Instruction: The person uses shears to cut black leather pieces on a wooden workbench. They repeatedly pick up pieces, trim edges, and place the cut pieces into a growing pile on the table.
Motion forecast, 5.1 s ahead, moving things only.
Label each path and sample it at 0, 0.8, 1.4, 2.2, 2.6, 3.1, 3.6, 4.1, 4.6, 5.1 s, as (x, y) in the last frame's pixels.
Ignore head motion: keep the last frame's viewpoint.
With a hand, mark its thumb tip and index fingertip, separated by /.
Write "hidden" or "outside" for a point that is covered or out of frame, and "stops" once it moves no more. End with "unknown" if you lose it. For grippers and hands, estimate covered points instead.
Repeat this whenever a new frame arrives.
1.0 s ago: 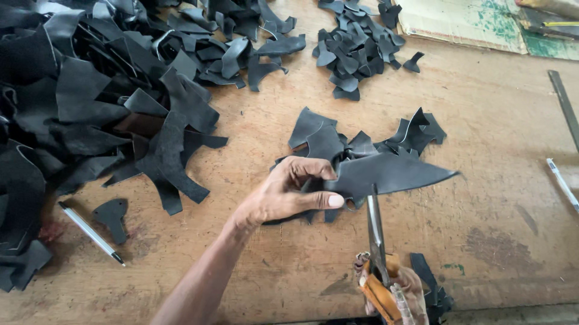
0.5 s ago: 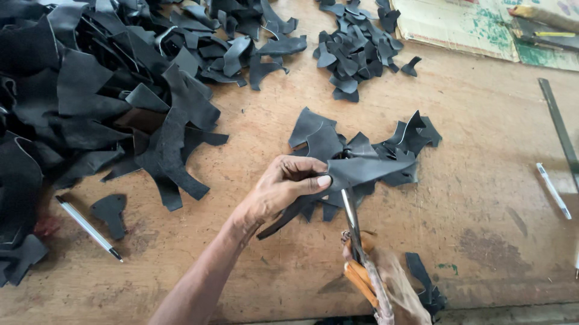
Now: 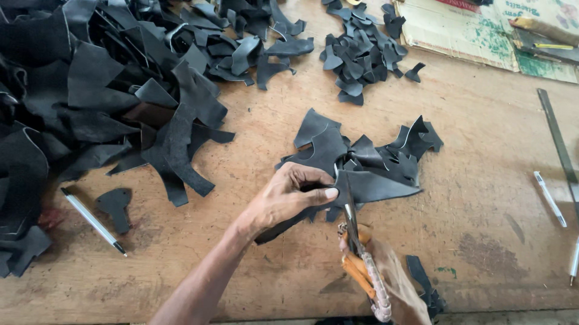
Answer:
shears with orange wrapped handles: (356, 246) (357, 245) (351, 252) (377, 261) (346, 260) (343, 255) (344, 235) (346, 229) (348, 230) (350, 232)
black leather piece: (335, 192) (330, 193) (328, 208) (314, 192) (309, 177) (325, 156) (333, 160) stops
left hand: (337, 195)/(335, 196) (336, 192)/(331, 199) (337, 203)/(336, 212) (308, 171)/(305, 154) (280, 183)/(281, 169) (301, 175)/(307, 167) (318, 179)/(323, 182) (321, 175)/(326, 177) (320, 171)/(326, 177) (322, 170)/(329, 177)
right hand: (342, 250)/(342, 242) (350, 253)/(349, 246) (350, 252)/(344, 251) (385, 260)/(357, 257) (361, 258)/(332, 262) (341, 262)/(330, 257) (330, 240)/(328, 239) (333, 237)/(332, 231) (337, 229)/(330, 231) (345, 232)/(333, 230)

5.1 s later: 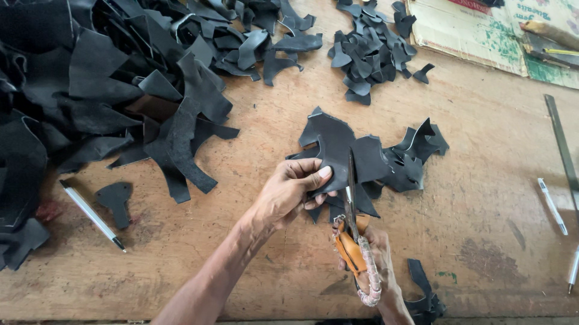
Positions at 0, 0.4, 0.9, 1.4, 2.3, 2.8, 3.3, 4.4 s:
shears with orange wrapped handles: (354, 233) (352, 231) (356, 229) (360, 232) (358, 239) (359, 240) (356, 243) (364, 255)
black leather piece: (339, 161) (340, 158) (345, 163) (342, 171) (335, 188) (336, 197) (336, 205) (316, 183)
left hand: (329, 169)/(335, 177) (330, 165)/(336, 173) (335, 169)/(341, 177) (339, 168)/(347, 170) (339, 179)/(342, 184) (342, 187)/(343, 190) (343, 195)/(342, 202) (323, 192)/(330, 176)
right hand: (348, 233)/(336, 230) (342, 231)/(335, 231) (344, 227)/(339, 227) (352, 233)/(345, 237) (348, 237)/(340, 238) (353, 237)/(343, 233) (341, 244)/(336, 237) (361, 261)/(350, 251)

